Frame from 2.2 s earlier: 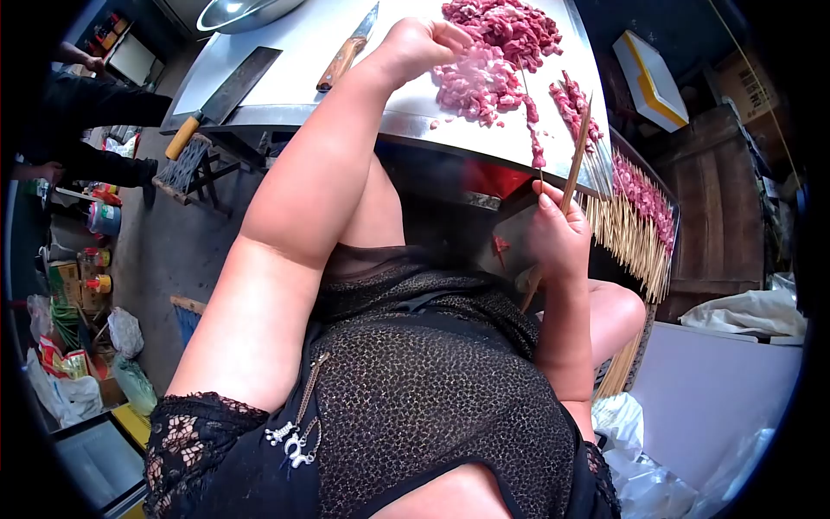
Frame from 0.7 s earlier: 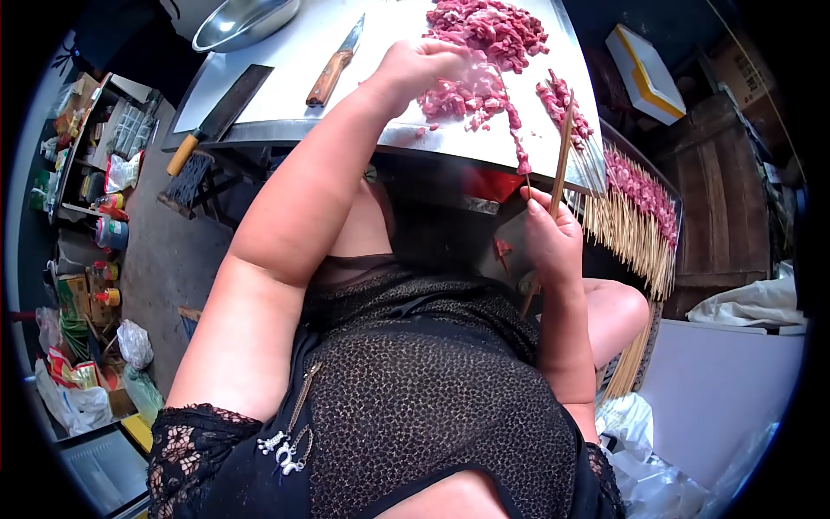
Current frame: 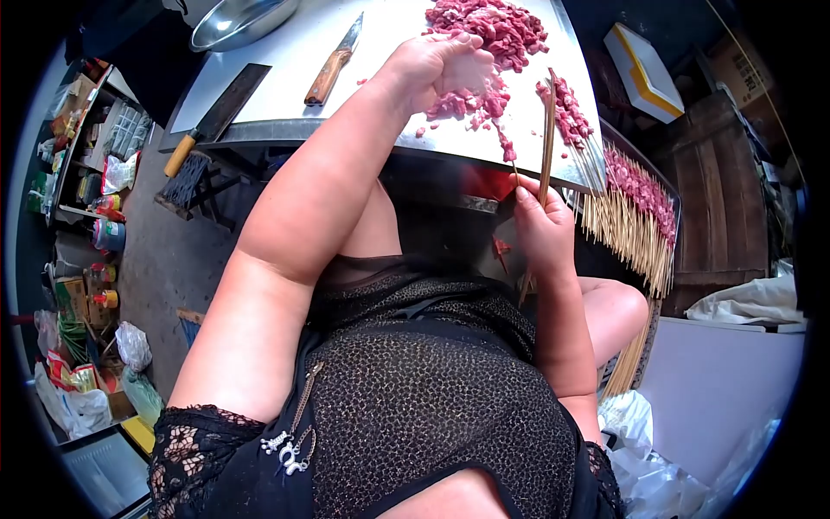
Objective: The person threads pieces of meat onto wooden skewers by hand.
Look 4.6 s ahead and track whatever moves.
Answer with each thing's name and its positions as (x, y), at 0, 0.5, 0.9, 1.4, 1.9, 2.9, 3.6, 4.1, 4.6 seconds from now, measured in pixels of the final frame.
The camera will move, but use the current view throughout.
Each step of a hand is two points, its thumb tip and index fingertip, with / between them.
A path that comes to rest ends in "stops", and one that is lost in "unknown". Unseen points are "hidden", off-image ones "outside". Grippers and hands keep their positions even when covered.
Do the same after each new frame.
bunch of bare wooden skewers: (546, 158) (553, 151) (550, 150) (535, 135) (617, 134) (576, 161) (549, 143) (545, 145) (553, 142)
wooden meat skewer: (502, 131) (506, 129) (502, 125) (495, 102) (593, 94) hidden hidden hidden hidden
wooden meat skewer: hidden hidden hidden hidden hidden (548, 141) (496, 115) (492, 113) (503, 118)
left hand: (467, 41)/(480, 47) (472, 46)/(488, 53) (475, 42)/(500, 54) (478, 36)/(498, 45) (494, 38)/(497, 51) (465, 59)/(461, 63) (449, 29)/(466, 36) (461, 31)/(476, 39) (469, 35)/(485, 43)
right hand: (520, 190)/(512, 180) (527, 184)/(521, 173) (521, 181)/(509, 170) (512, 166)/(505, 149) (612, 170)/(608, 150) (559, 200)/(539, 206) (526, 189)/(520, 175) stops

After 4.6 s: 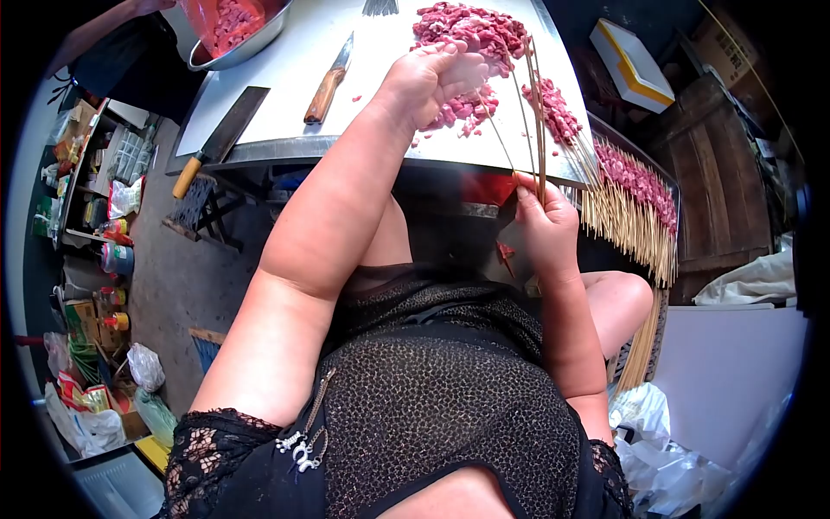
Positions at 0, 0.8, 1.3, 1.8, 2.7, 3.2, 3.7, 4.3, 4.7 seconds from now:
bunch of bare wooden skewers: (541, 140) (539, 130) (547, 103) (547, 114) (529, 122) (534, 120) (537, 121) (542, 121) (568, 107)
wooden meat skewer: (492, 122) (493, 118) (500, 92) (501, 101) (480, 114) (486, 112) (487, 111) (494, 110) (525, 93)
left hand: (452, 46)/(468, 52) (460, 53)/(481, 57) (505, 104)/(508, 111) (415, 77)/(418, 70) (429, 39)/(446, 43) (446, 44)/(466, 51) (440, 35)/(457, 38) (473, 60)/(489, 63) (467, 34)/(467, 33)
right hand: (520, 189)/(515, 177) (512, 173)/(503, 160) (525, 146)/(516, 135) (524, 158)/(516, 147) (508, 169)/(499, 159) (518, 169)/(511, 157) (519, 171)/(510, 159) (519, 168)/(509, 158) (543, 147)/(533, 135)

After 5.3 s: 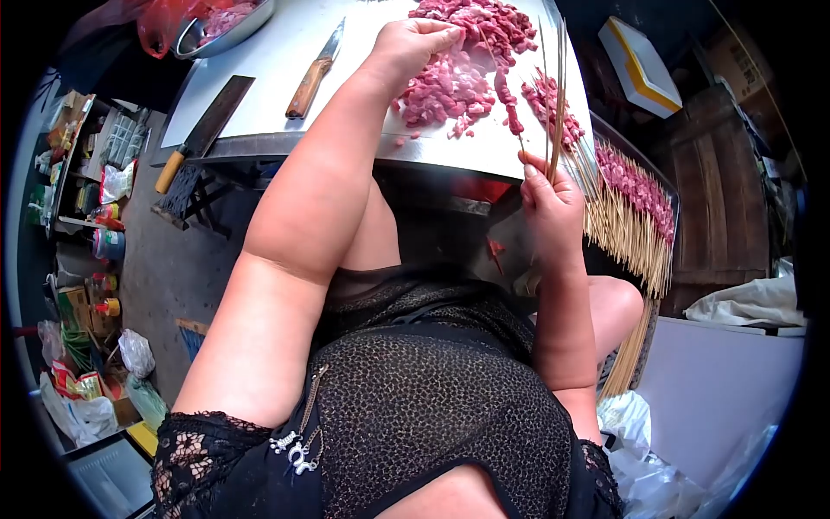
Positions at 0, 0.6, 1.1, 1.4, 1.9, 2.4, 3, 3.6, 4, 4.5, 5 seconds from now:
bunch of bare wooden skewers: (559, 125) (533, 129) (533, 131) (536, 129) (543, 130) (538, 132) (528, 136) (526, 117) (536, 116) (548, 120) (531, 118)
wooden meat skewer: (510, 105) (478, 112) (479, 114) (483, 115) (487, 113) (486, 117) (479, 115) (465, 103) (476, 88) (486, 82) (480, 93)
left hand: (460, 32)/(463, 37) (439, 28)/(446, 26) (436, 24)/(446, 21) (440, 27)/(449, 24) (436, 19)/(451, 29) (442, 29)/(464, 37) (443, 30)/(473, 35) (433, 36)/(446, 40) (451, 34)/(480, 33) (472, 33)/(490, 33) (457, 35)/(467, 26)
right hand: (529, 168)/(520, 156) (506, 184)/(497, 170) (505, 184)/(498, 170) (512, 183)/(506, 170) (514, 180)/(506, 167) (509, 183)/(506, 169) (500, 182)/(486, 172) (493, 175)/(488, 158) (500, 164)/(494, 145) (508, 168)/(506, 151) (499, 172)/(497, 160)

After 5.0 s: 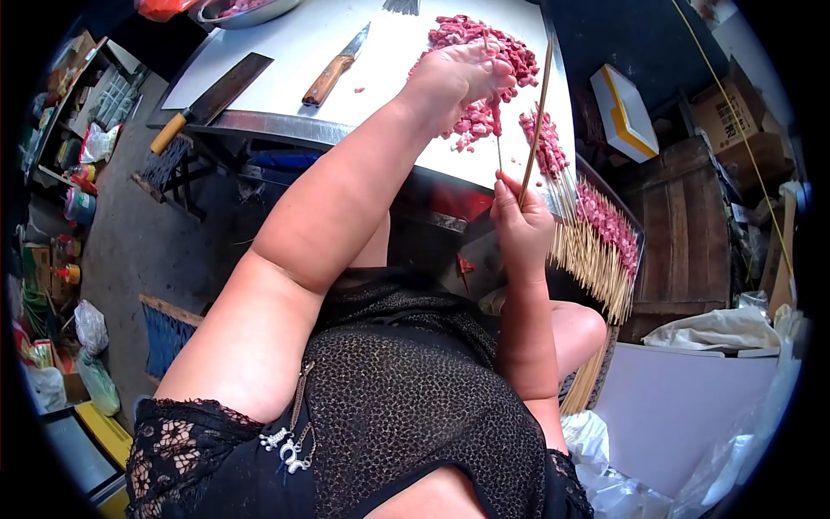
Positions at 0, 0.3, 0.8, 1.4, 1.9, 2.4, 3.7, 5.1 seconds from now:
bunch of bare wooden skewers: (534, 143) (534, 154) (555, 164) (542, 157) (547, 164) (535, 166) (565, 165) (552, 155)
wooden meat skewer: (495, 114) (492, 126) (505, 132) (497, 128) (502, 129) (500, 119) (522, 135) hidden
left hand: (487, 61)/(496, 56) (480, 57)/(490, 53) (451, 30)/(467, 34) (480, 51)/(493, 57) (494, 60)/(507, 65) (499, 64)/(517, 71) (522, 84)/(530, 98) (488, 65)/(493, 67)
right hand: (500, 185)/(499, 174) (496, 200)/(488, 190) (512, 207)/(503, 195) (502, 199)/(496, 186) (505, 200)/(507, 184) (505, 194)/(494, 174) (528, 200)/(527, 186) (536, 191)/(532, 180)

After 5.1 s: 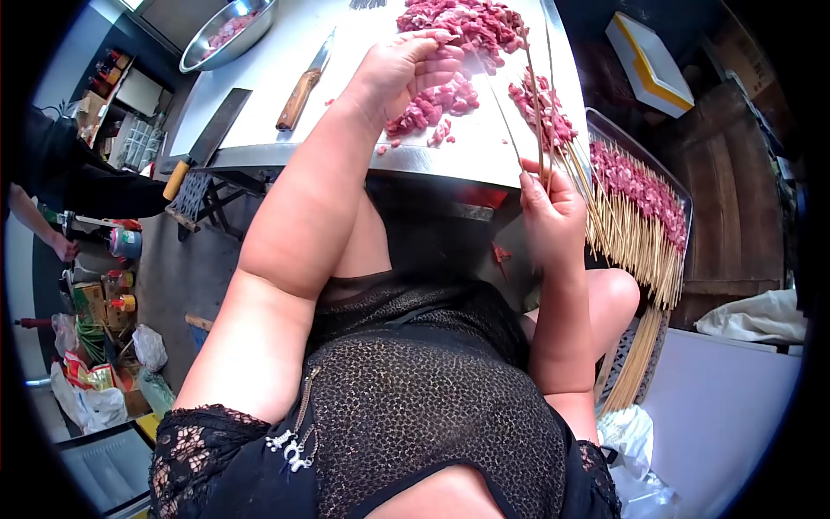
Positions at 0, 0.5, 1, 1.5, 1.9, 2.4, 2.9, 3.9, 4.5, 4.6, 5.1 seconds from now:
bunch of bare wooden skewers: (539, 130) (529, 138) (520, 131) (523, 127) (522, 126) (552, 110) (524, 126) (509, 129) (549, 120) (562, 117) (536, 125)
wooden meat skewer: (502, 114) (489, 119) (482, 118) (480, 117) (478, 111) (508, 93) (481, 114) (461, 118) (505, 101) (516, 100) (492, 106)
left hand: (435, 42)/(446, 42) (445, 39)/(454, 36) (452, 44)/(461, 41) (456, 45)/(468, 43) (448, 43)/(466, 50) (480, 87)/(478, 69) (435, 63)/(439, 66) (419, 45)/(433, 50) (440, 47)/(442, 39) (410, 35)/(410, 34) (422, 72)/(408, 80)
right hand: (524, 178)/(520, 165) (522, 185)/(517, 172) (505, 183)/(503, 168) (505, 182)/(498, 169) (508, 181)/(504, 167) (525, 162)/(519, 148) (508, 181)/(502, 167) (496, 187)/(492, 177) (524, 173)/(518, 160) (532, 173)/(527, 159) (516, 178)/(510, 167)

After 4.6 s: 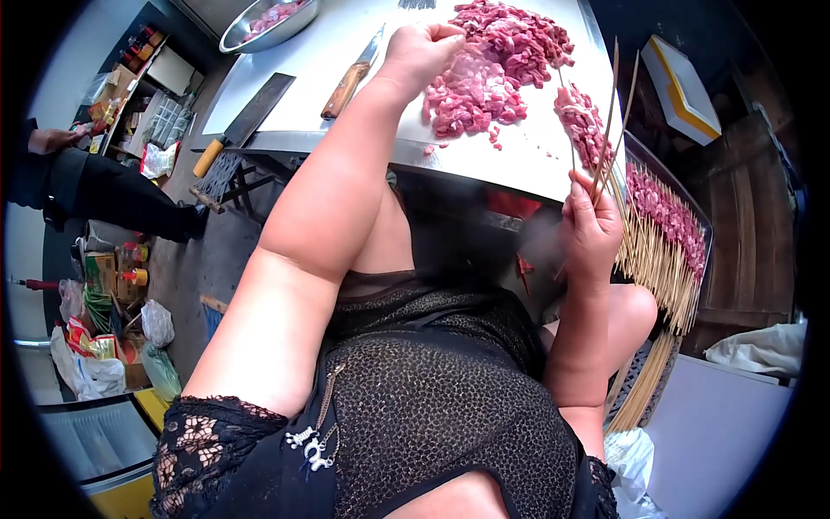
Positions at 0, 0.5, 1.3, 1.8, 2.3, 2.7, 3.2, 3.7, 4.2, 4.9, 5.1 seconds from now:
bunch of bare wooden skewers: (608, 136) (583, 142) (565, 140) (564, 142) (559, 150) (558, 129) (559, 144) (569, 144) (566, 140) (570, 152) (573, 152)
wooden meat skewer: (567, 115) (543, 118) (521, 121) (519, 119) (519, 119) (509, 108) (506, 120) (523, 127) (523, 124) (520, 133) (524, 132)
left hand: (469, 40)/(467, 39) (477, 77)/(461, 83) (488, 51)/(498, 53) (465, 33)/(476, 28) (482, 44)/(483, 49) (464, 31)/(478, 43) (465, 32)/(485, 37) (477, 43)/(497, 49) (489, 49)/(512, 58) (487, 48)/(509, 57) (494, 51)/(515, 60)
right hand: (576, 187)/(572, 174) (560, 191)/(554, 179) (548, 190)/(542, 178) (549, 190)/(543, 178) (555, 196)/(550, 185) (546, 192)/(540, 181) (540, 201)/(536, 187) (551, 204)/(548, 192) (544, 195)/(542, 184) (540, 206)/(536, 194) (545, 205)/(541, 193)

